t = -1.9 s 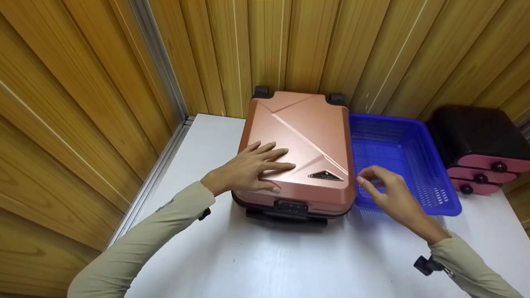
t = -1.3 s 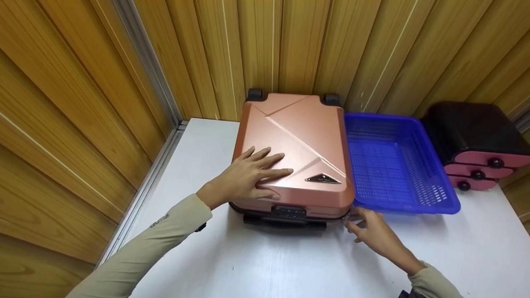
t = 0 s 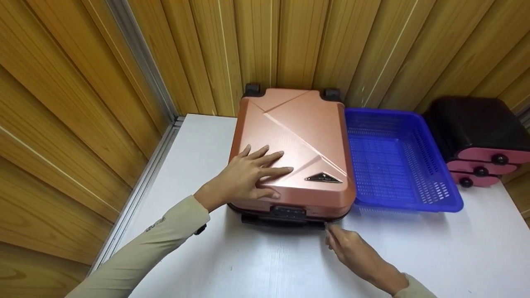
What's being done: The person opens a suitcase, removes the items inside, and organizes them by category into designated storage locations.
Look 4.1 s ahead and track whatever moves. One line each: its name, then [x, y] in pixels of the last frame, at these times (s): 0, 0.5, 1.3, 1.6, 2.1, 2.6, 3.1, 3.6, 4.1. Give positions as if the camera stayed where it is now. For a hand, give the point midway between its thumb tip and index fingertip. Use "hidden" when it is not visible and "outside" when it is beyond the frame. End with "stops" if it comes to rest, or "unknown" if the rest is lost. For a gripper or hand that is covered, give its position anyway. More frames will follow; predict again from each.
left hand: [290, 187] [290, 188] [290, 187] [290, 187] [291, 187] [291, 187] [290, 187] [288, 190] [278, 188]
right hand: [331, 238] [300, 254] [326, 231] [328, 229] [324, 233] [302, 236] [304, 230] [336, 177] [338, 153]

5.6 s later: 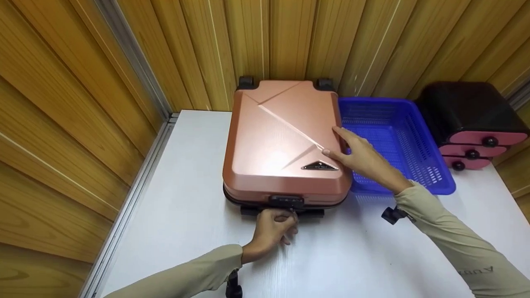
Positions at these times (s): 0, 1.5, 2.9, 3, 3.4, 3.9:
left hand: [301, 222] [304, 217] [268, 222] [263, 222] [223, 197] [243, 98]
right hand: [333, 141] [333, 141] [332, 141] [333, 141] [334, 142] [321, 177]

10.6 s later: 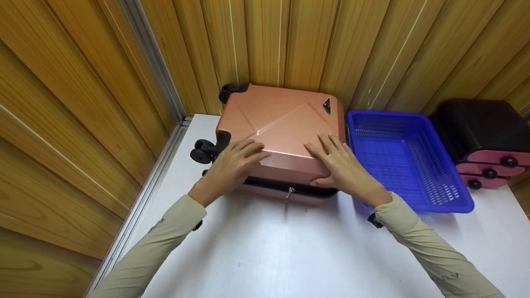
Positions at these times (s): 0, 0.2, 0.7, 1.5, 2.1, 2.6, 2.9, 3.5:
left hand: [268, 161] [281, 180] [295, 197] [305, 197] [269, 200] [219, 189] [210, 185] [209, 109]

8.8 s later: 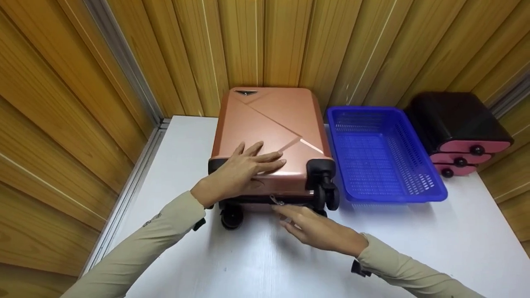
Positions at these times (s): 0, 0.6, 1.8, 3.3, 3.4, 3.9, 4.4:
left hand: [279, 177] [292, 195] [289, 218] [240, 216] [233, 214] [214, 207] [211, 183]
right hand: [280, 218] [306, 165] [310, 171] [308, 179] stops

